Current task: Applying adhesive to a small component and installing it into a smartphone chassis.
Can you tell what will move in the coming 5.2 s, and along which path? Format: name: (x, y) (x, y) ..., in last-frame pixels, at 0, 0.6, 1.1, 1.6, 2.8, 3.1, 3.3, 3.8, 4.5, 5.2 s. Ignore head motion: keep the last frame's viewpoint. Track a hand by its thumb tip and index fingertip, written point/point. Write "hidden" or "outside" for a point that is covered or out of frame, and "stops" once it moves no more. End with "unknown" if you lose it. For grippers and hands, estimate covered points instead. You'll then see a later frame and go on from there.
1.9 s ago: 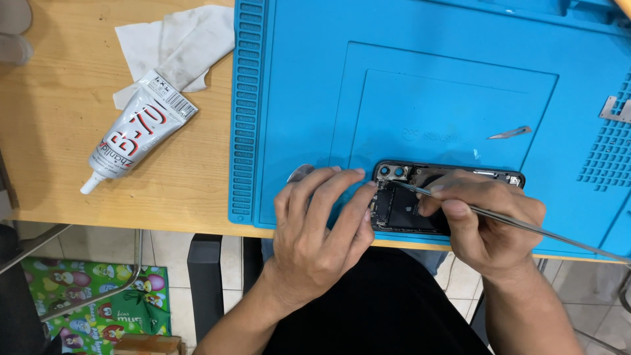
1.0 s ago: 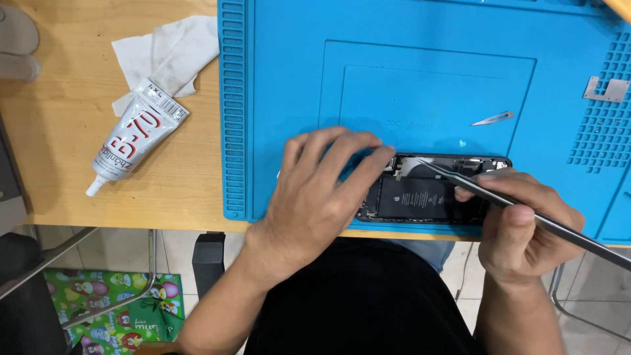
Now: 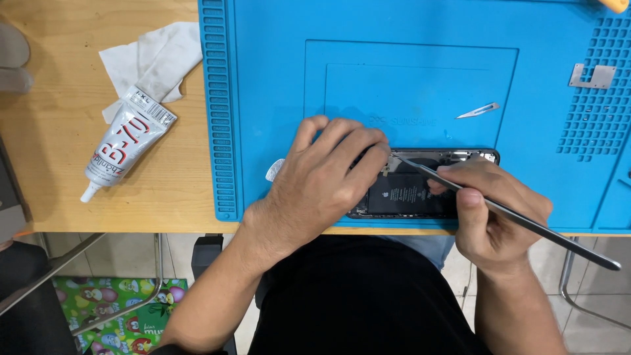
metal tweezers: (508, 212) (505, 211) (494, 206) (482, 206) (477, 236) (472, 244) (442, 256) (418, 265) (440, 253) (464, 203)
open smartphone chassis: (422, 183) (419, 185) (418, 182) (415, 178) (414, 182) (413, 182) stops
left hand: (373, 136)/(381, 149) (366, 135)/(378, 153) (372, 145)/(375, 156) (341, 173)/(341, 177) (343, 179)/(342, 173) (344, 180)/(342, 175) (342, 178)/(342, 175) (342, 180)/(342, 177) (339, 177)/(341, 178) (336, 177)/(340, 181)
right hand: (466, 186)/(443, 172) (463, 194)/(439, 180) (445, 190)/(423, 177) (439, 192)/(417, 179) (429, 210)/(411, 197) (424, 218)/(407, 201) (408, 235)/(399, 206) (383, 240)/(386, 210) (407, 235)/(394, 207) (419, 188)/(401, 178)

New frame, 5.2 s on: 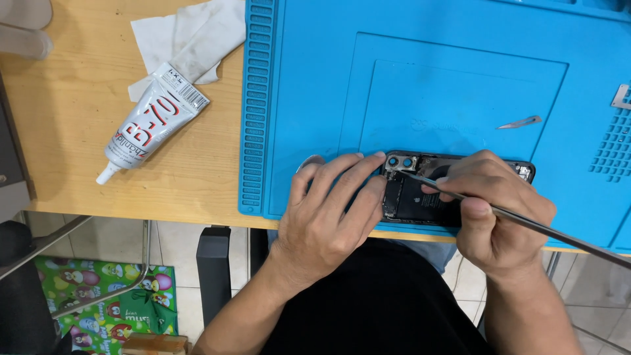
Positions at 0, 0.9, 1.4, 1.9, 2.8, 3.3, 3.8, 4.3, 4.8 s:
metal tweezers: (515, 218) (518, 231) (522, 239) (516, 243) (512, 247) (514, 244) stops
left hand: (376, 179)/(379, 184) (377, 181)/(381, 183) (380, 180)/(386, 175) (379, 178)/(385, 177) (379, 179)/(383, 181) (377, 178)/(385, 177) (381, 179)/(393, 175) (383, 176)/(391, 176) (362, 180)/(390, 179)
right hand: (470, 199)/(442, 186) (468, 210)/(439, 192) (469, 217)/(441, 201) (462, 218)/(436, 201) (458, 219)/(434, 201) (463, 218)/(439, 198) stops

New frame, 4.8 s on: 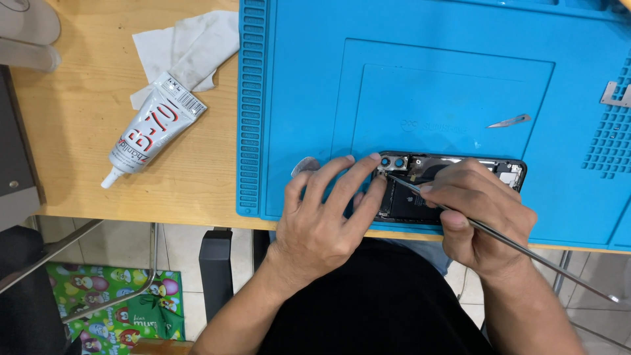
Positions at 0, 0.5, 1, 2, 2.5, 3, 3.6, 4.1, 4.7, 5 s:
metal tweezers: (501, 238) (505, 238) (516, 239) (502, 251) (519, 255) (500, 246) (469, 253) (467, 255) (461, 257) (474, 258)
left hand: (353, 180)/(380, 179) (356, 179)/(382, 178) (363, 181)/(384, 182) (359, 187)/(376, 180) (376, 172)/(391, 166) (383, 184)/(395, 182) (379, 200)/(393, 191) (379, 198)/(394, 191) (382, 196)/(396, 191) (385, 195)/(395, 193)
right hand: (449, 213)/(429, 195) (452, 213)/(430, 197) (468, 216)/(441, 199) (453, 225)/(429, 205) (478, 236)/(452, 210) (463, 222)/(477, 211) (422, 222)/(434, 222) (421, 222)/(433, 223) (418, 223)/(430, 223) (427, 222)/(442, 225)

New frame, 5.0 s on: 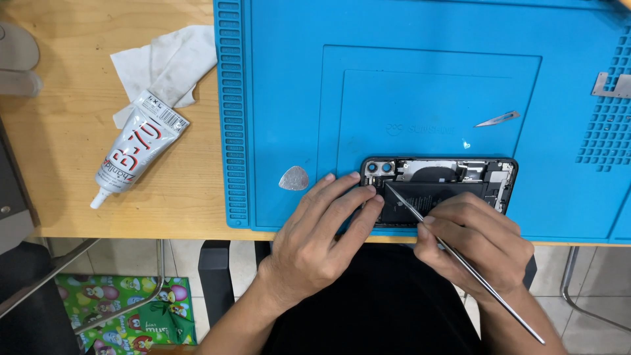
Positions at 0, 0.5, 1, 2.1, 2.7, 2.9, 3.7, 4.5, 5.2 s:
metal tweezers: (463, 262) (512, 229) (506, 243) (546, 236) (529, 231) (554, 232) (552, 211) (498, 211) (501, 208)
open smartphone chassis: (436, 193) (435, 193) (436, 192) (445, 193) (457, 207) (472, 209) (478, 187) (473, 178) (474, 180)
left hand: (370, 201)/(380, 199) (374, 202)/(379, 201) (374, 202)/(380, 199) (370, 201)/(380, 194) (502, 125)/(509, 100) (496, 92)/(497, 102) (395, 196)/(418, 184) (404, 195)/(417, 183) (386, 188)/(416, 171)
right hand: (415, 227)/(431, 229) (444, 205)/(449, 188) (419, 202)/(420, 199) (495, 226)/(496, 198) (449, 244)/(521, 233) (468, 244)/(546, 237) (513, 204)/(480, 162) (462, 206)/(449, 188) (466, 201)/(446, 185)

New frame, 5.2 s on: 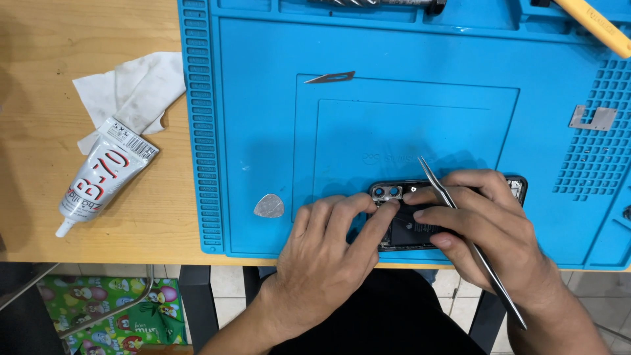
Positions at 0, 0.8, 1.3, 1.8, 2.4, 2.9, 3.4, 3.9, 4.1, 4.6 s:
metal tweezers: (471, 244) (517, 269) (477, 279) (467, 281) (463, 285) (468, 282) (471, 282) (471, 286) stops
left hand: (360, 216)/(389, 201) (377, 212)/(392, 201) (382, 241)/(386, 222) (382, 242)/(386, 224) (380, 242)/(386, 222) (382, 240)/(387, 223) (381, 239)/(387, 224) (382, 242)/(387, 223) (381, 241)/(387, 224) (380, 237)/(390, 225)
right hand: (437, 235)/(420, 215) (457, 236)/(453, 215) (419, 244)/(417, 235) (412, 247)/(408, 233) (407, 242)/(406, 231) (410, 239)/(411, 230) (411, 243)/(412, 233) stops

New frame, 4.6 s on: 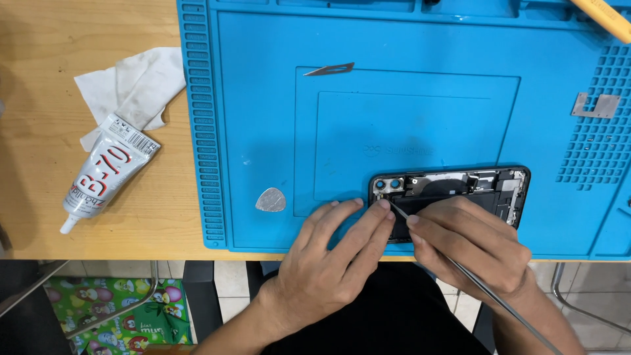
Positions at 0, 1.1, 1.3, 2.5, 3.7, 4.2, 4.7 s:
metal tweezers: (474, 278) (493, 276) (488, 280) (483, 269) (499, 277) (501, 275) (514, 270)
left hand: (382, 229)/(392, 217) (401, 237)/(399, 218) (394, 243)/(399, 222) (393, 241)/(396, 221) (397, 246)/(399, 222) stops
right hand: (410, 238)/(410, 227) (431, 234)/(432, 228) (422, 240)/(419, 228) (410, 229)/(410, 217) (419, 228)/(420, 222) (419, 225)/(420, 219) (432, 224)/(432, 221)

